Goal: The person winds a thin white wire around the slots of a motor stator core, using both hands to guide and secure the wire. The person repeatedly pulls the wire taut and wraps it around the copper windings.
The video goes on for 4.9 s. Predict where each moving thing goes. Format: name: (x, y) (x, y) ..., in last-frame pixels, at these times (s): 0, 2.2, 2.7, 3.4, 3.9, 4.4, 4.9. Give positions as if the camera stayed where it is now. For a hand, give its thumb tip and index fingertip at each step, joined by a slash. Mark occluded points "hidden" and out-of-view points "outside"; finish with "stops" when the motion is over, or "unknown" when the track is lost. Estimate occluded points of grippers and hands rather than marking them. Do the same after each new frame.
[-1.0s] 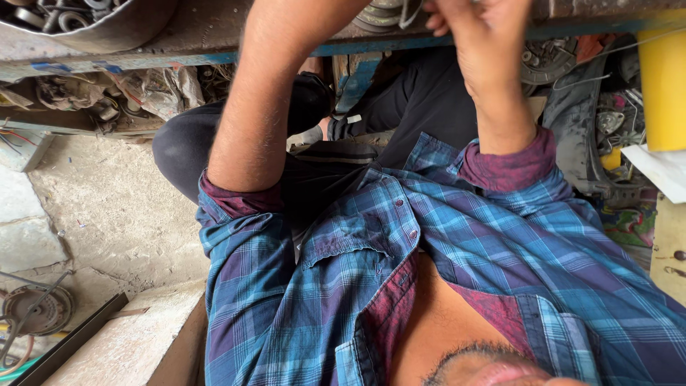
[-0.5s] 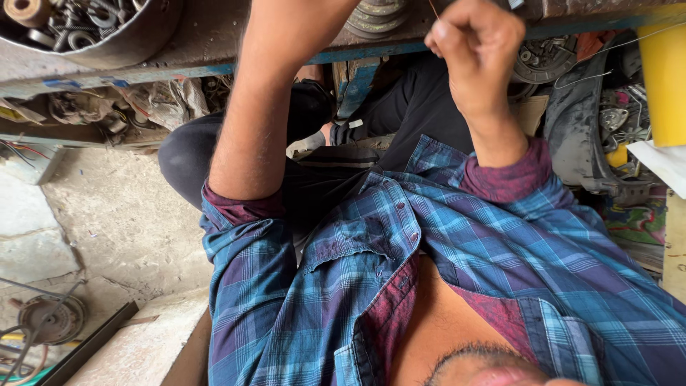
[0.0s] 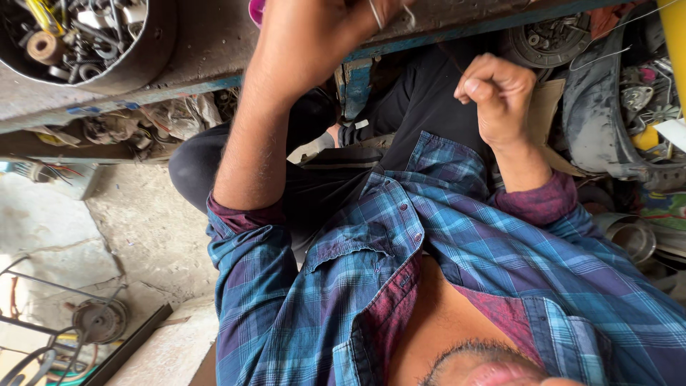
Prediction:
thin white wire: hidden (389, 16) (434, 12) (452, 42) (402, 87) (414, 49) (427, 8)
right hand: (474, 78)/(470, 89) (383, 69)/(382, 71) (483, 59)/(478, 70) (504, 140)/(497, 136) (404, 177)/(401, 171) (421, 32)/(398, 32) outside

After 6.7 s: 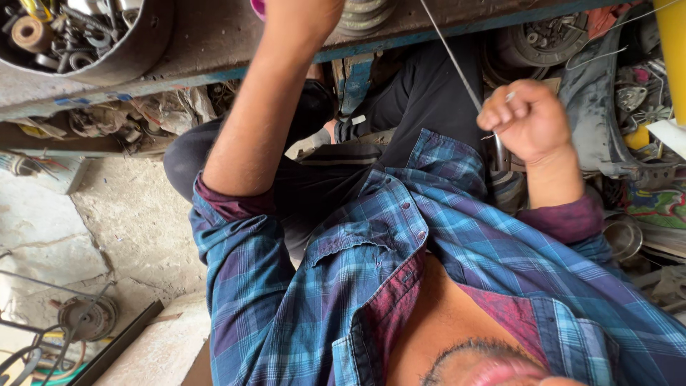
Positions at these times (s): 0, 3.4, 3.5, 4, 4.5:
thin white wire: (451, 56) (418, 31) (428, 35) (496, 35) (579, 19)
right hand: (528, 84)/(530, 117) (434, 73)/(447, 90) (445, 85)/(447, 87) (488, 100)/(470, 62) (501, 97)/(487, 77)

